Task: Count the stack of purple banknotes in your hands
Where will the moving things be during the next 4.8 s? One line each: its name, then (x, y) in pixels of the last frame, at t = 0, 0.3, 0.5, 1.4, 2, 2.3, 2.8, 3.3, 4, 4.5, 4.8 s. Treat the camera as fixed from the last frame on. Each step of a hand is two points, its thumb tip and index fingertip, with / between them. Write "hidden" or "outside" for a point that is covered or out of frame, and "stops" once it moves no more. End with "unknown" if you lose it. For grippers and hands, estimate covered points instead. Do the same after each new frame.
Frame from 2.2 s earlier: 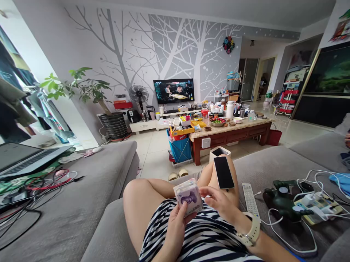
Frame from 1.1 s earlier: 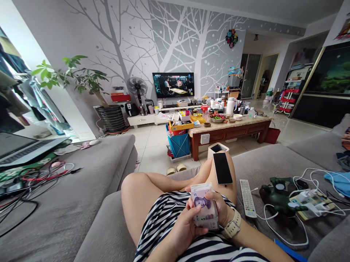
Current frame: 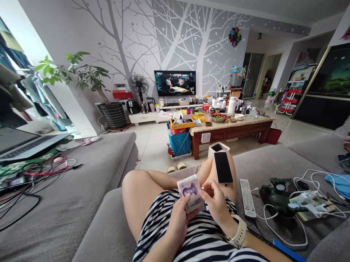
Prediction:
stack of purple banknotes: (190, 194) (190, 195) (188, 194) (189, 194) (189, 193) (187, 193) (188, 193) (188, 194) (188, 194) (188, 195) (191, 203)
right hand: (200, 190)/(202, 189) (199, 191)/(202, 196) (197, 192)/(201, 197) (198, 190)/(203, 198) (198, 191)/(201, 197) (198, 192)/(197, 195) (200, 191)/(198, 197) (200, 191)/(197, 196) (201, 193)/(199, 199) (201, 193)/(199, 200) (202, 192)/(199, 204)

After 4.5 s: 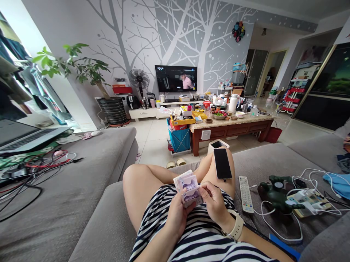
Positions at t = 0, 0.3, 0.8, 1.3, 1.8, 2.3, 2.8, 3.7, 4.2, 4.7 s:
stack of purple banknotes: (188, 189) (191, 198) (191, 200) (191, 198) stops

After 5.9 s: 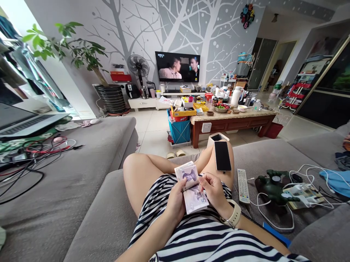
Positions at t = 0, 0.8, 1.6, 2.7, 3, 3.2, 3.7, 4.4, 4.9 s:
right hand: (199, 177)/(202, 188) (200, 176)/(203, 184) (199, 177)/(198, 182) (202, 176)/(201, 186) (202, 177)/(202, 187) (202, 176)/(201, 187) (199, 176)/(202, 184) (198, 178)/(200, 185) (199, 177)/(199, 182)

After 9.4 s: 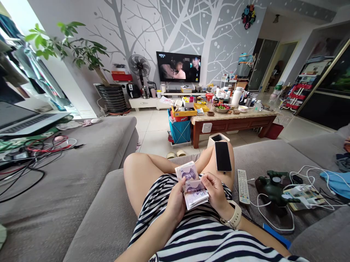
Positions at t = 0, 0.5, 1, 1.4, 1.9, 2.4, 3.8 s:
left hand: (188, 177)/(192, 176) (189, 179)/(193, 176) (193, 183)/(192, 179) (187, 178)/(192, 175) stops

